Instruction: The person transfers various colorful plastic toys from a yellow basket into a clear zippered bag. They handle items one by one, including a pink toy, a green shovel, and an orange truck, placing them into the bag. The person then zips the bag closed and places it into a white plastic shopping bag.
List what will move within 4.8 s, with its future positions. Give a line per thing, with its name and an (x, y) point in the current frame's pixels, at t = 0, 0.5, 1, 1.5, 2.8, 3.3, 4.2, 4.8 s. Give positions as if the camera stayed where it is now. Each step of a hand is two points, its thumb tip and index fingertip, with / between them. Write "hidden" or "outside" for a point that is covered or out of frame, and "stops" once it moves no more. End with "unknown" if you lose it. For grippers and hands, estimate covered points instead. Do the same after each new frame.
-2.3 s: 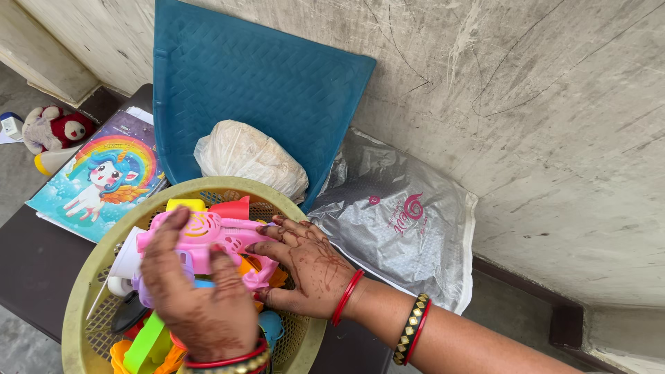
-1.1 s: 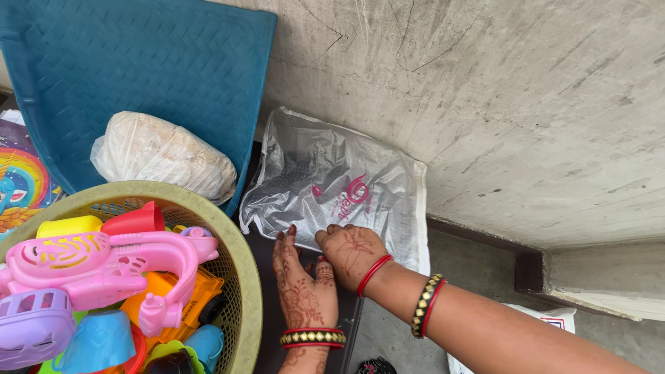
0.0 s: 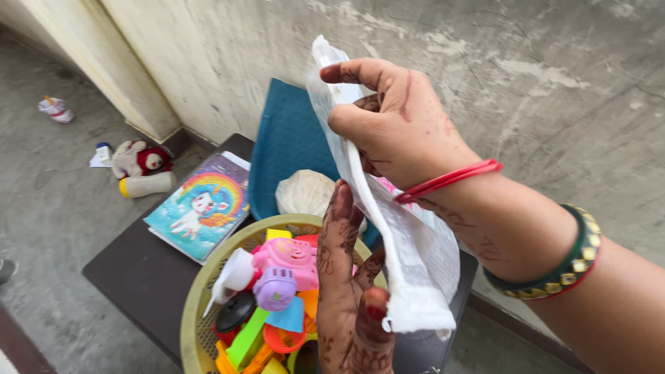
clear zippered bag: (395, 223) outside outside outside (90, 346) (145, 324) (99, 322) (136, 302)
left hand: (370, 302)/(342, 189) (123, 310)/(4, 302) outside/(11, 368) (115, 353)/(90, 317) (162, 345)/(161, 324) (141, 349)/(141, 312) (69, 303)/(71, 275) (129, 328)/(116, 299)
right hand: (339, 119)/(325, 80) outside outside (119, 360)/(63, 326) (145, 331)/(110, 305) (170, 342)/(158, 306) (155, 363)/(138, 317) (229, 317)/(226, 275)

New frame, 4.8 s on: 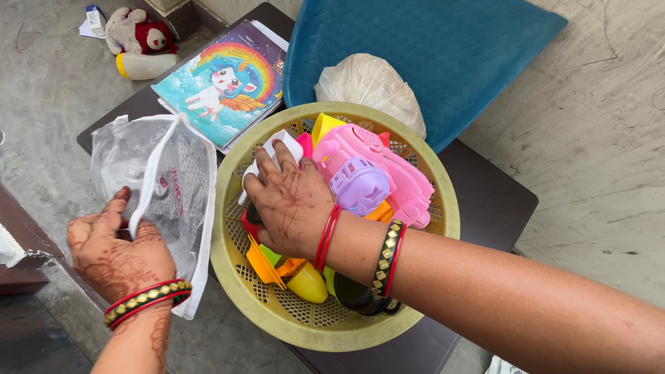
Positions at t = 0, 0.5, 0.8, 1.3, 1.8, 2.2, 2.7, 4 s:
clear zippered bag: (156, 197) (181, 185) (177, 195) (164, 213) (172, 222) (174, 228) (171, 220) (205, 216)
white plastic scoop: (279, 151) (273, 173) (252, 172) (129, 215) (106, 229) (96, 230) (82, 231) hidden
black toy pot lid: (253, 215) (253, 215) (253, 215) (253, 215) (253, 215) (260, 213) (267, 211) (144, 234)
left hand: (144, 228)/(126, 194) (195, 224)/(173, 183) (168, 214)/(142, 183) (82, 201)/(66, 177) (105, 223)/(89, 191) (146, 230)/(131, 193) (159, 226)/(143, 192) (143, 216)/(128, 186)
right hand: (258, 228)/(255, 182) (280, 229)/(260, 205) (262, 238)/(245, 204) (190, 278)/(168, 256) (200, 240)/(185, 239) (281, 210)/(272, 191) (269, 235)/(274, 174) (162, 241)/(144, 207)

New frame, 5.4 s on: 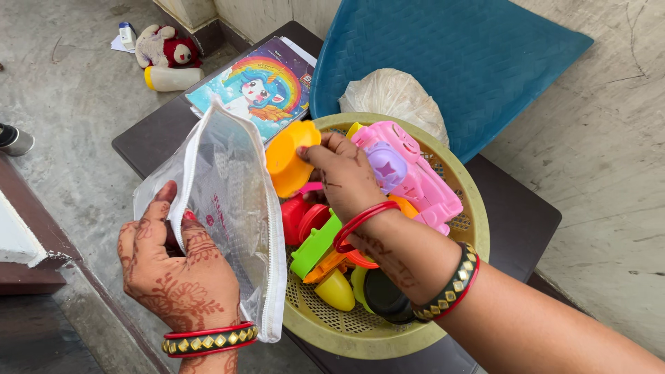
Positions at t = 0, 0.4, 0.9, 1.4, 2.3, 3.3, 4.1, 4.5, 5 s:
clear zippered bag: (216, 203) (223, 205) (249, 172) (235, 180) (246, 170) (261, 147) (268, 186) (280, 194) (280, 200)
white plastic scoop: hidden (178, 210) (219, 142) (219, 122) (229, 120) (242, 130) (254, 133) hidden hidden
orange scalloped toy plate: (292, 158) (219, 240) (208, 211) (199, 186) (208, 180) (225, 187) (208, 200) (220, 212) (224, 215)
green toy stove: (317, 244) (317, 244) (317, 244) (317, 244) (360, 225) hidden (284, 156) (276, 163) (295, 172)
left hand: (188, 223)/(172, 191) (167, 205)/(148, 180) (237, 200)/(233, 149) (207, 242)/(186, 218) (227, 225)/(195, 209) (246, 214)/(229, 193) (277, 211)/(265, 186) (272, 221)/(263, 195) (262, 223)/(250, 198)
right hand: (303, 146)/(302, 148) (234, 235)/(226, 197) (229, 221)/(223, 191) (277, 218)/(264, 191) (314, 266)/(314, 257) (359, 265)/(373, 219) (264, 201)/(242, 172) (252, 231)/(238, 203) (265, 235)/(249, 214)

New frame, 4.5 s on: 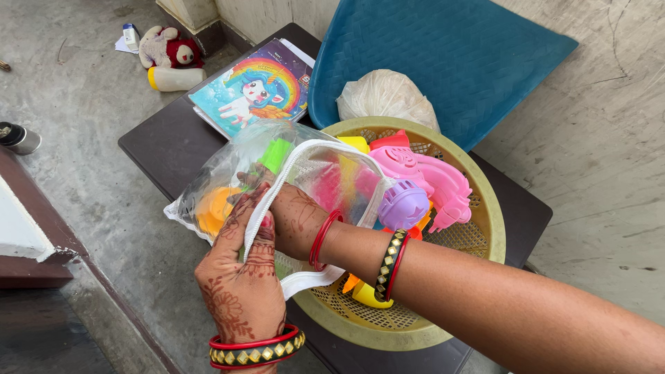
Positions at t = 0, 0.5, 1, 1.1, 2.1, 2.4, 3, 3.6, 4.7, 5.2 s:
clear zippered bag: (275, 192) (275, 199) (268, 204) (268, 202) (260, 205) (259, 205) (267, 209) (266, 209) (247, 217) (214, 226)
white plastic scoop: hidden hidden hidden hidden hidden hidden hidden (235, 170) (220, 176) (198, 198)
black toy pot lid: hidden (190, 224) hidden hidden hidden hidden hidden hidden (148, 255) (154, 239)
orange scalloped toy plate: (217, 210) (220, 213) (222, 207) (223, 207) (220, 220) (221, 220) (220, 219) (216, 221) (181, 239) (192, 272)
green toy stove: (270, 161) (284, 168) (292, 172) (294, 170) (286, 183) (281, 184) (271, 190) (247, 202) hidden (167, 236)
yellow toy cup: (372, 296) (372, 296) (372, 296) (372, 296) (372, 296) (372, 296) (372, 296) (349, 303) (195, 230) (153, 264)
left hand: (267, 218)/(259, 194) (258, 221)/(247, 197) (250, 249)/(252, 200) (253, 250)/(248, 201) (268, 246)/(249, 203) (272, 239)/(255, 203) (267, 242)/(252, 210) (267, 248)/(252, 215) (262, 265)/(253, 232) (131, 241)/(118, 217)
right hand: (249, 230)/(235, 202) (262, 233)/(246, 213) (342, 284)/(339, 268) (347, 264)/(342, 246) (357, 249)/(339, 222) (336, 265)/(340, 257) (348, 275)/(340, 264) (360, 296)/(348, 294) (222, 250)/(206, 234) (286, 223)/(257, 234)

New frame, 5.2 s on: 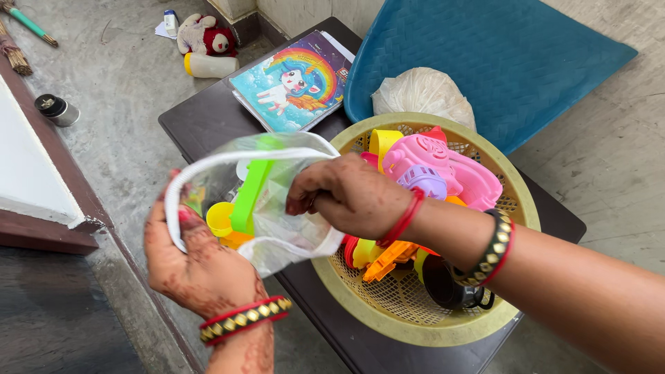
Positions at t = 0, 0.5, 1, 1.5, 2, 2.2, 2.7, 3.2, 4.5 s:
clear zippered bag: (260, 197) (279, 149) (277, 143) (270, 134) (277, 139) (269, 136) (268, 138) (270, 146) (278, 145)
white plastic scoop: (247, 168) (240, 139) (234, 116) (231, 114) (233, 117) (228, 113) (223, 106) (223, 116) (232, 120)
black toy pot lid: (208, 201) (207, 192) (207, 186) (206, 185) (213, 189) (199, 181) (185, 173) (195, 179) (214, 190)
orange scalloped toy plate: (236, 239) (231, 195) (228, 162) (224, 162) (230, 164) (220, 160) hidden hidden hidden
green toy stove: (255, 185) (260, 136) (266, 130) (259, 119) (261, 114) (262, 102) (247, 111) (261, 128) (271, 135)
yellow toy cup: (220, 218) (229, 198) (235, 184) (225, 186) (232, 187) (221, 181) (205, 176) hidden hidden
stacked lime and red toy plates: (361, 252) (361, 252) (356, 258) (321, 166) (296, 116) (262, 140) (218, 156) (198, 136) (259, 158)
red toy gas cylinder: (344, 217) (344, 217) (344, 217) (344, 217) (344, 217) (344, 217) (344, 217) (344, 217) (351, 241)
left hand: (185, 201)/(175, 178) (239, 175)/(229, 148) (286, 195)/(273, 164) (263, 175)/(253, 152) (286, 170)/(278, 141) (281, 167)/(278, 137) (285, 175)/(286, 145) (287, 189)/(276, 150) (300, 192)/(279, 166)
right hand: (325, 203)/(298, 211) (346, 238)/(341, 233) (350, 248)/(354, 249) (296, 191)/(298, 156) (301, 106)/(308, 101) (284, 140)/(284, 119) (260, 206)/(241, 183) (298, 177)/(289, 164) (342, 231)/(316, 221)

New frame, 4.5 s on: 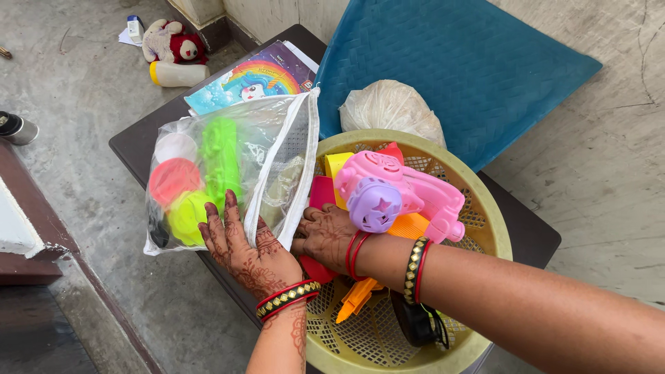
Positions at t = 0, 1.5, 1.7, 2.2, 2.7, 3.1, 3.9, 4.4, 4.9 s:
clear zippered bag: (231, 171) (227, 197) (218, 198) (224, 194) (241, 180) (244, 177) (240, 185) (234, 184) (238, 177)
white plastic scoop: (176, 149) (177, 158) (165, 161) (174, 159) (181, 158) (188, 153) hidden hidden (180, 151)
black toy pot lid: (158, 226) (136, 242) (128, 241) (133, 239) (160, 239) (169, 234) (167, 249) (156, 239) (158, 232)
green toy stove: (221, 161) (231, 156) (223, 156) (217, 169) (230, 171) (236, 170) (238, 185) (229, 184) (228, 170)
stacked lime and red toy plates: (184, 203) (167, 217) (157, 223) (157, 220) (187, 219) (198, 215) (184, 215) (173, 211) (182, 214)
red toy gas cylinder: (317, 268) (204, 175) (196, 171) (140, 189) (183, 184) (200, 180) (188, 184) (161, 175) (166, 173)
magenta toy tray: (322, 192) (322, 192) (322, 192) (322, 192) (322, 192) (331, 244) (227, 187) (199, 169) (147, 168)
left hand: (259, 220)/(232, 194) (245, 230)/(236, 198) (241, 236)/(234, 202) (232, 224)/(222, 192) (276, 233)/(261, 192) (280, 225)/(267, 195) (231, 212)/(220, 190) (218, 211)/(215, 187) (257, 215)/(223, 188)
right hand: (311, 254)/(284, 245) (242, 173)/(233, 156) (216, 163)/(216, 154) (261, 208)/(254, 203) (337, 249)/(332, 209) (327, 224)/(317, 208) (255, 195)/(228, 164) (238, 198)/(232, 152) (306, 201)/(283, 195)

